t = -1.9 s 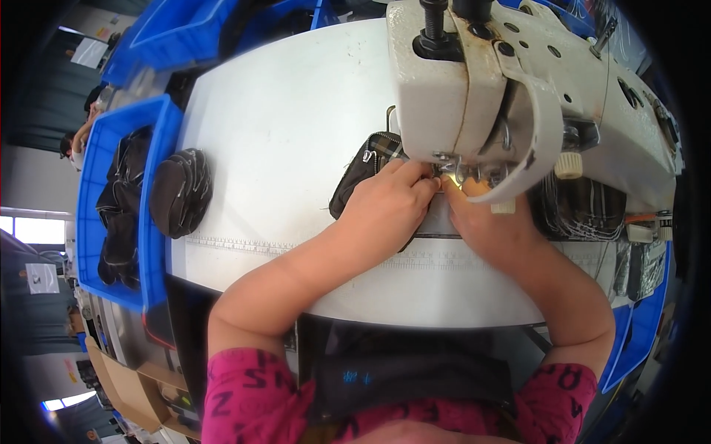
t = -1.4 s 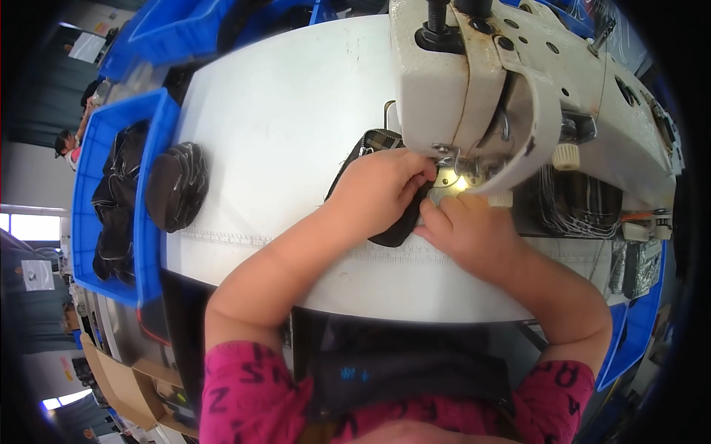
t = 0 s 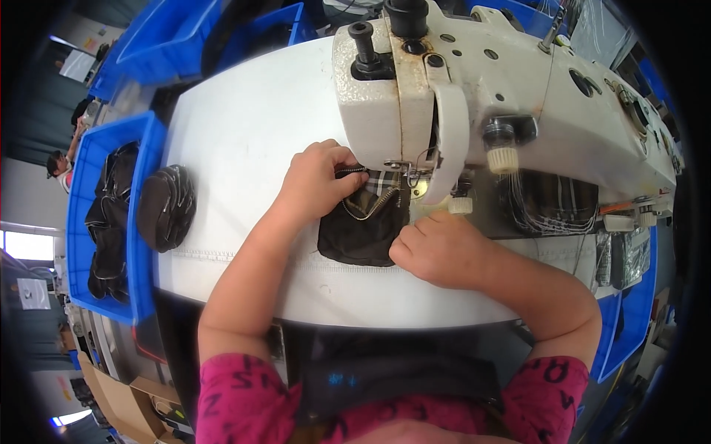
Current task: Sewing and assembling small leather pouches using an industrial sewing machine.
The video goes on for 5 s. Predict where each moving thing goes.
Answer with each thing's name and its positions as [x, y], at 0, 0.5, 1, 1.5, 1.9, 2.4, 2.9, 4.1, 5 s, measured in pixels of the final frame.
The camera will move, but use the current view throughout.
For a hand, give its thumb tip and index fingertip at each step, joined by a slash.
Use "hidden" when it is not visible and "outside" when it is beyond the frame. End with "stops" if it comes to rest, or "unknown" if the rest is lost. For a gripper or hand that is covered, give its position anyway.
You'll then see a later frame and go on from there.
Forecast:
dark zippered pouch with plaid lining: [363, 220] [368, 221] [369, 217] [372, 189] [364, 182] [356, 162] [361, 151] [219, 307] hidden
dark brown zippered pouch shell: [163, 209] [163, 209] [163, 209] [163, 209] [163, 209] [163, 209] [163, 209] [163, 209] [170, 192]
left hand: [364, 179]/[350, 171] [359, 175]/[351, 169] [360, 170]/[351, 166] [375, 216]/[385, 209] [388, 227]/[402, 206] [389, 211]/[396, 186] [394, 191]/[399, 178] [249, 327]/[240, 308] [172, 207]/[169, 206]
right hand: [412, 254]/[415, 251] [423, 255]/[420, 252] [421, 251]/[421, 247] [422, 241]/[422, 235] [420, 233]/[418, 231] [428, 219]/[416, 203] [430, 217]/[418, 199] [429, 181]/[425, 171] [567, 181]/[567, 163]

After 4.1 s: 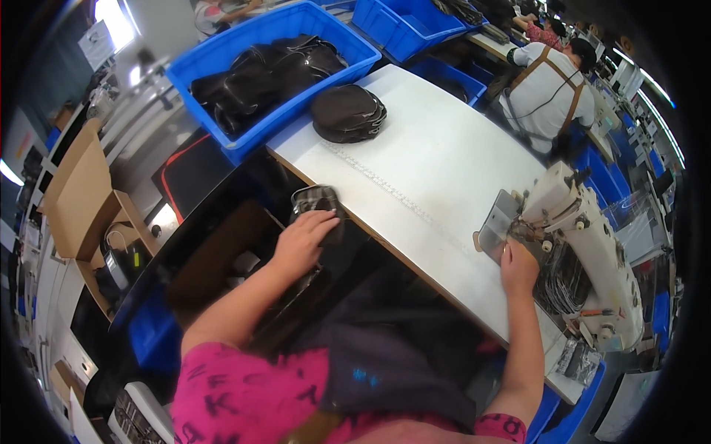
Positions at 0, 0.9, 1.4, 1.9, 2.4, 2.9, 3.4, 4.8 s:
dark brown zippered pouch shell: [347, 110] [354, 108] [408, 183] [420, 225] [419, 263] [416, 314] [431, 338] [436, 328]
plaid fabric panel: [567, 280] [567, 280] [568, 279] [481, 259] [483, 243] [483, 243] [483, 243] [471, 229]
left hand: [319, 243]/[337, 223] [346, 116]/[342, 114] [393, 189]/[387, 186] [437, 208]/[435, 196] [410, 232]/[408, 223] [420, 288]/[424, 286] [412, 325]/[408, 325] [444, 230]/[449, 225]
right hand: [509, 247]/[508, 241] [573, 293]/[577, 285] [574, 286]/[575, 286] [473, 282]/[479, 275] [447, 277]/[443, 264] [429, 315]/[428, 315] [459, 325]/[455, 332] [438, 346]/[431, 336]

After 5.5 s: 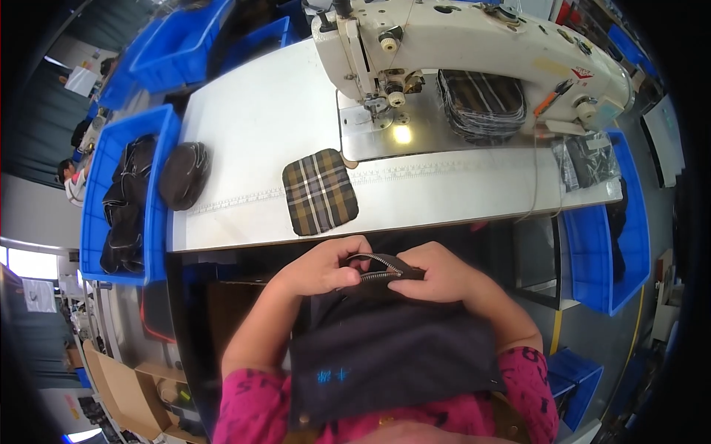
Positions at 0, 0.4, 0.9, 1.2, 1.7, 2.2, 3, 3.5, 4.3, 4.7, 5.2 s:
dark brown zippered pouch shell: [375, 282] [347, 260] [312, 214] [329, 181] [330, 186] [330, 187] [333, 187] [338, 189] [344, 156] [347, 151] [338, 131]
plaid fabric panel: [320, 192] [320, 192] [331, 178] [366, 181] [361, 151] hidden hidden hidden hidden hidden hidden
left hand: [361, 279]/[364, 268] [340, 245]/[339, 244] [303, 172]/[308, 182] [341, 145]/[345, 145] [351, 150]/[351, 146] [351, 153]/[348, 145] [351, 147]/[348, 144] [351, 145]/[349, 142] [364, 112]/[370, 100] [356, 115]/[360, 102] [358, 160]/[368, 135]
right hand: [395, 293]/[391, 280] [358, 258]/[354, 247] [359, 207]/[345, 175] [374, 203]/[361, 172] [378, 188]/[365, 180] [380, 194]/[371, 182] [375, 203]/[368, 189] [377, 200]/[376, 189] [392, 170]/[381, 154] [396, 163]/[385, 150] [397, 166]/[392, 156]

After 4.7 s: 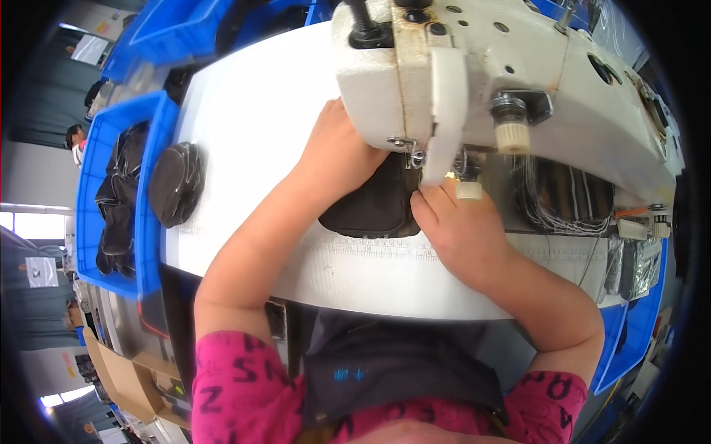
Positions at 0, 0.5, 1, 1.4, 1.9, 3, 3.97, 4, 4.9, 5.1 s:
dark brown zippered pouch shell: [373, 198] [365, 167] [359, 164] [359, 157] [359, 152] [358, 149] [370, 155] [369, 155] [368, 175] [368, 176]
left hand: [391, 148]/[399, 130] [386, 216]/[405, 183] [396, 221]/[413, 189] [398, 213]/[412, 182] [400, 207]/[412, 177] [400, 201]/[410, 183] [370, 170]/[364, 161] [370, 170]/[365, 162] [348, 176]/[373, 146] [350, 175]/[376, 147]
right hand: [432, 221]/[422, 204] [433, 226]/[429, 213] [432, 231]/[427, 215] [433, 225]/[424, 204] [435, 217]/[425, 194] [422, 226]/[418, 209] [416, 193]/[420, 181] [413, 192]/[416, 181] [406, 182]/[403, 167] [404, 182]/[404, 170]

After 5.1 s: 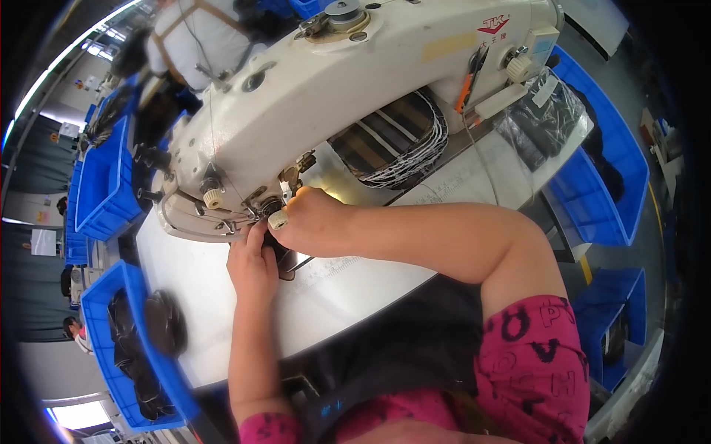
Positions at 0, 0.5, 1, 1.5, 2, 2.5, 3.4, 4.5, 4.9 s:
dark brown zippered pouch shell: [271, 244] [269, 244] [269, 240] [269, 245] [266, 239] [259, 235] [243, 228] stops
left hand: [262, 251]/[264, 221] [276, 231]/[266, 225] [274, 231]/[264, 221] [276, 233]/[276, 221] [281, 234]/[283, 225] [285, 235]/[287, 226] [288, 232]/[287, 222] [286, 231]/[287, 221] [285, 227]/[286, 217]
right hand: [297, 231]/[290, 223] [295, 235]/[291, 228] [292, 228]/[291, 226] [295, 230]/[295, 229] [322, 246]/[305, 233] [328, 252]/[305, 236] [330, 243]/[304, 226] [329, 246]/[299, 232] [332, 240]/[307, 230]

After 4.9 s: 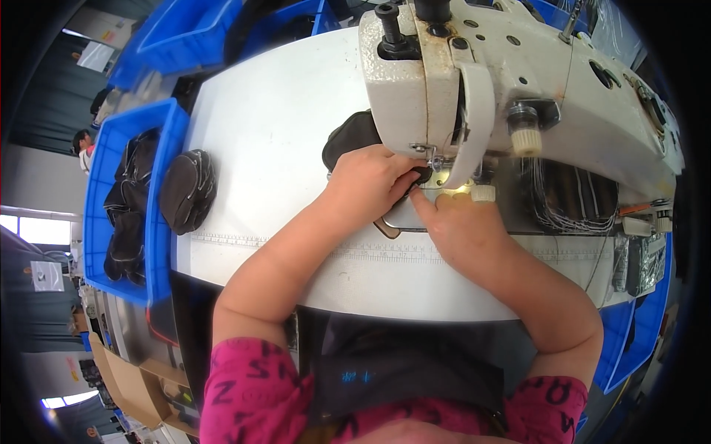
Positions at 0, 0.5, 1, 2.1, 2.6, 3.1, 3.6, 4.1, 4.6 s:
dark brown zippered pouch shell: [355, 144] [354, 156] [356, 159] [372, 186] [386, 193] [397, 206] [361, 170] [358, 162] [354, 165]
left hand: [411, 176]/[417, 167] [409, 180]/[412, 170] [416, 181]/[415, 172] [369, 187]/[387, 168] [381, 192]/[403, 178] [391, 211]/[415, 189] [395, 219]/[423, 195] [407, 208]/[426, 181] [401, 212]/[419, 198]
right hand: [442, 220]/[427, 193] [440, 226]/[426, 197] [442, 227]/[426, 198] [399, 223]/[403, 216] [406, 238]/[411, 229] [417, 250]/[420, 233] [430, 250]/[430, 234] [433, 235]/[432, 217] [438, 250]/[432, 216]

